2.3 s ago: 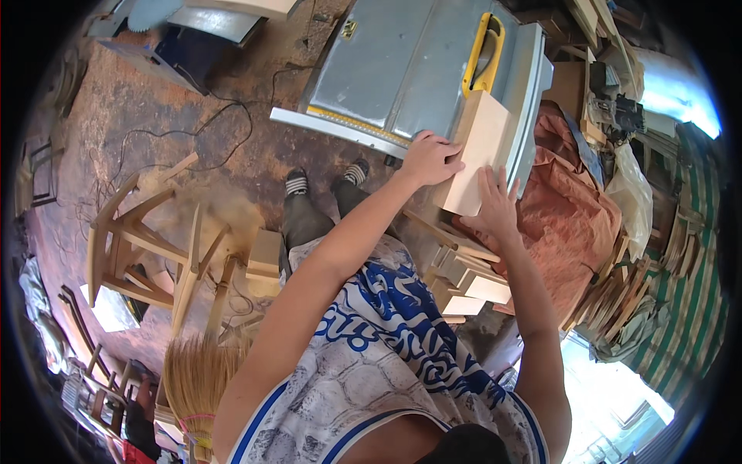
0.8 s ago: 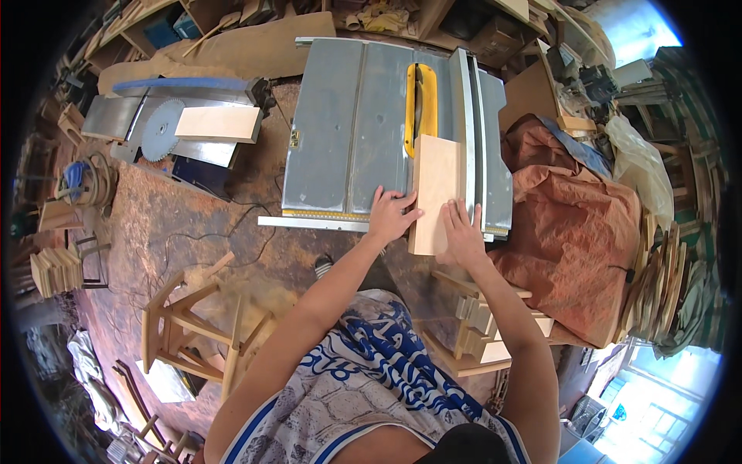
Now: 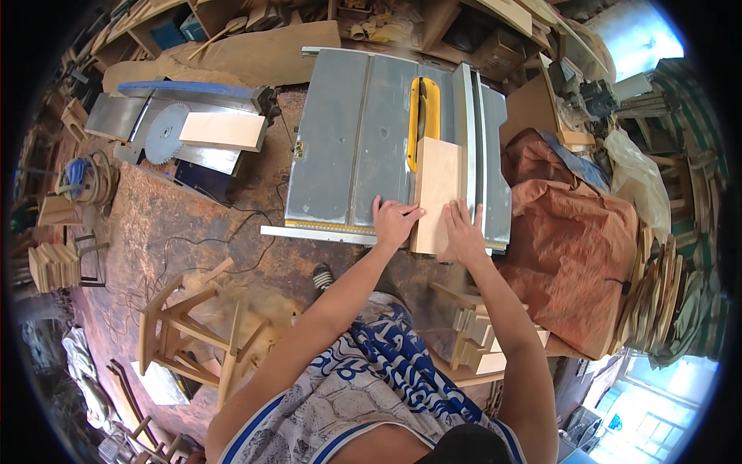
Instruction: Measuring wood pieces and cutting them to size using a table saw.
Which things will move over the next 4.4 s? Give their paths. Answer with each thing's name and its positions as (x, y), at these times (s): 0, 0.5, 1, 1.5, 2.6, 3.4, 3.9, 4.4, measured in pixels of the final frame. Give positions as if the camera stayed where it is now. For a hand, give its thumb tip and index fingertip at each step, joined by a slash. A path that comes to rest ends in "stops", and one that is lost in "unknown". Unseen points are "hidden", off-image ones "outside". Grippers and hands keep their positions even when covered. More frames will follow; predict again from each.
pale wooden board: (437, 195) (440, 187) (440, 178) (439, 167) (440, 144) (438, 130) (443, 122) (438, 109)
left hand: (424, 210)/(415, 204) (422, 237)/(415, 210) (422, 231)/(416, 207) (425, 220)/(418, 196) (414, 209)/(417, 192) (409, 231)/(413, 222) (335, 232)/(350, 228) (327, 233)/(340, 228)
right hand: (443, 253)/(450, 204) (445, 243)/(452, 194) (444, 234)/(451, 185) (447, 223)/(453, 172) (449, 195)/(453, 147) (450, 177)/(452, 130) (455, 167)/(457, 122) (451, 152)/(451, 109)

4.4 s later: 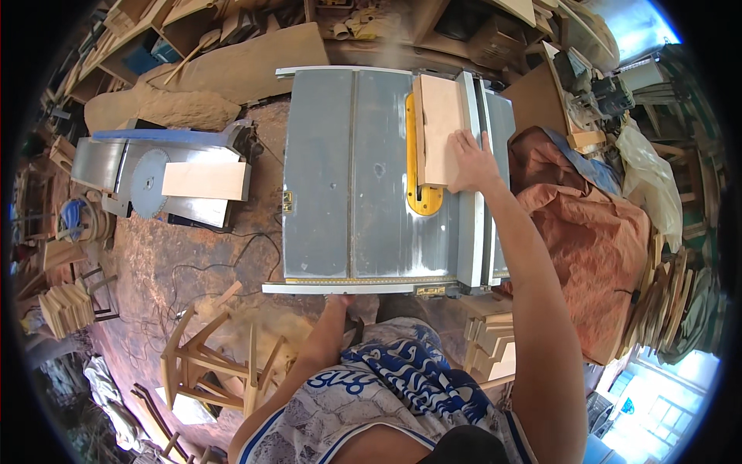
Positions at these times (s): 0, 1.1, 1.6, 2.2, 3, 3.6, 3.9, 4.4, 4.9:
pale wooden board: (441, 129) (433, 62) (439, 46) (168, 172) (201, 178) stops
thin wood offcut strip: (419, 130) (419, 130) (419, 130) (419, 130) (416, 128) (448, 30) hidden hidden hidden
left hand: (332, 265)/(345, 259) (328, 318)/(334, 317) (321, 346)/(325, 344) (268, 324)/(275, 319) (279, 343)/(287, 339) (302, 342)/(308, 335) (306, 313)/(313, 312) (327, 310)/(325, 312) (366, 321)/(360, 317)
right hand: (458, 184)/(456, 133) (452, 91)/(447, 69) (441, 40)/(442, 30) (183, 140)/(159, 139) (415, 85)/(426, 79) outside (516, 107)/(513, 100) (448, 379)/(448, 377) (492, 359)/(503, 375)

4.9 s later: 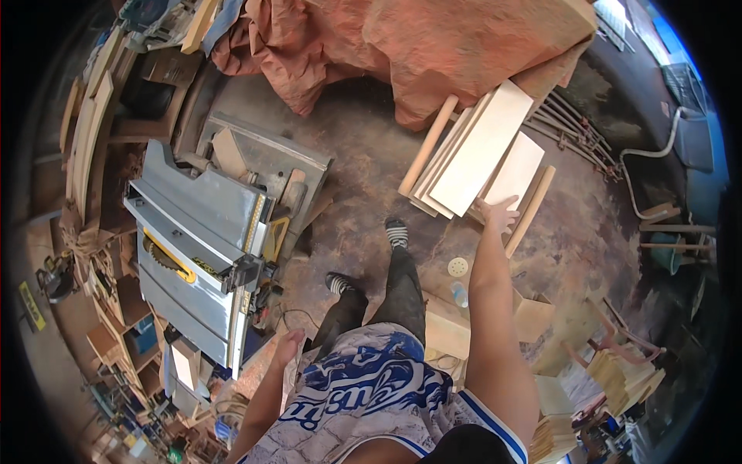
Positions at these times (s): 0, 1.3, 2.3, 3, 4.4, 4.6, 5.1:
pale wooden board: (514, 172) (217, 313) (212, 290) (225, 277) (217, 287) (211, 295) (208, 292)
left hand: (300, 331)/(303, 328) (243, 319)/(227, 306) (230, 302)/(215, 290) (277, 311)/(285, 301) (232, 302)/(215, 291) (232, 302)/(216, 292) (227, 299)/(210, 290)
right hand: (478, 200)/(519, 195) (262, 332)/(239, 314) (283, 235)/(282, 239) (266, 288)/(274, 282) (263, 297)/(275, 279) (267, 316)/(243, 290) (259, 299)/(215, 282)

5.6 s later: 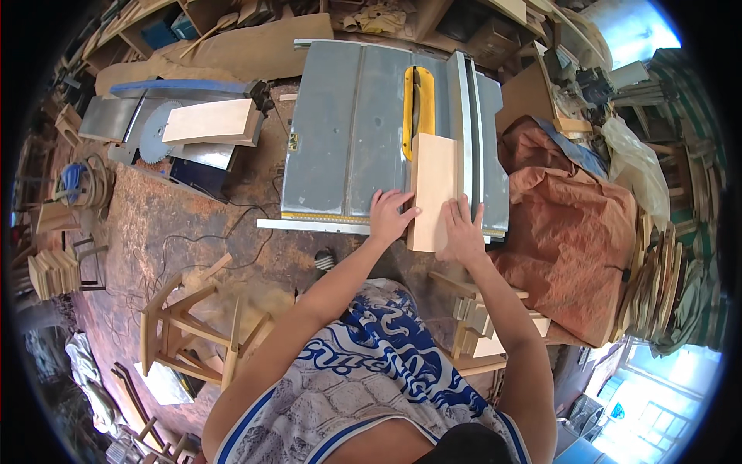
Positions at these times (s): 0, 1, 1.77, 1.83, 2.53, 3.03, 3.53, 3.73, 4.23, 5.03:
pale wooden board: (432, 191) (435, 171) (434, 156) (434, 153) (435, 138) (436, 129) (435, 120) (435, 117) (434, 108) (434, 91)
left hand: (419, 208)/(413, 187) (415, 228)/(413, 200) (417, 209)/(413, 179) (417, 207)/(413, 177) (415, 196)/(414, 175) (412, 198)/(414, 171) (413, 197)/(416, 175) (413, 197)/(415, 178) (410, 219)/(415, 212) (341, 226)/(348, 228)
right hand: (443, 248)/(451, 200) (441, 229)/(451, 179) (446, 211)/(450, 161) (446, 209)/(451, 159) (447, 191)/(451, 142) (448, 180)/(451, 132) unknown

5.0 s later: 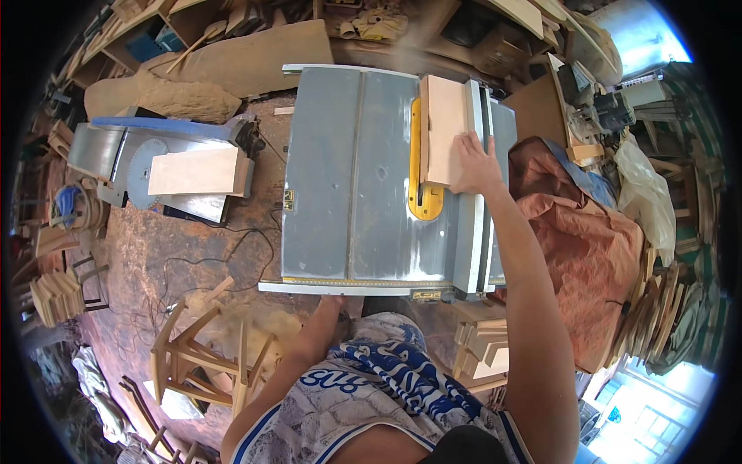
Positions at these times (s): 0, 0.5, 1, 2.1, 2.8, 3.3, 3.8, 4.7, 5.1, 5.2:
pale wooden board: (446, 130) (446, 87) (439, 75) (416, 50) (193, 174) stops
thin wood offcut strip: (423, 131) (423, 131) (423, 131) (423, 131) (423, 131) (423, 131) (427, 181) (607, 305) hidden hidden
left hand: (345, 265)/(351, 264) (328, 273)/(334, 273) (302, 324)/(307, 324) (300, 342)/(304, 341) (262, 344)/(268, 340) (227, 297)/(231, 299) (241, 316)/(243, 317) (281, 310)/(281, 309) (333, 305)/(331, 303) (342, 313)/(338, 310)
right hand: (459, 186)/(461, 136) (460, 131)/(456, 94) (456, 106)/(449, 86) (425, 45)/(418, 29) (246, 144)/(231, 137) (389, 250)/(390, 250) (424, 209)/(426, 209) (588, 323)/(589, 325) (499, 351)/(505, 355) (489, 360)/(494, 367)

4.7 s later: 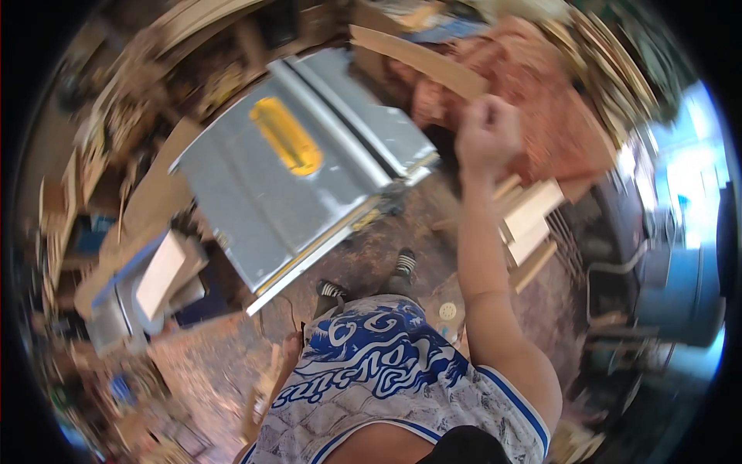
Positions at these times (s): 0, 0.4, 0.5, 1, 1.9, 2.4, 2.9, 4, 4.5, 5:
pale wooden board: (529, 241) (529, 241) (529, 241) (533, 234) (360, 232) (350, 197) stops
left hand: (302, 330)/(303, 329) (327, 293)/(328, 293) (337, 293)/(336, 295) (334, 299)/(330, 302) (343, 239)/(323, 220) (341, 213)/(325, 201) (339, 206)/(327, 196) (337, 203)/(323, 193) (336, 203)/(321, 192) (346, 218)/(328, 206)
right hand: (465, 98)/(468, 98) (503, 219)/(514, 217) (510, 235)/(522, 238) (508, 245)/(529, 250) (411, 270)/(391, 230) (371, 248)/(371, 219) (395, 229)/(383, 215) (383, 220)/(354, 199) (378, 230)/(353, 206) (329, 182)/(314, 142)

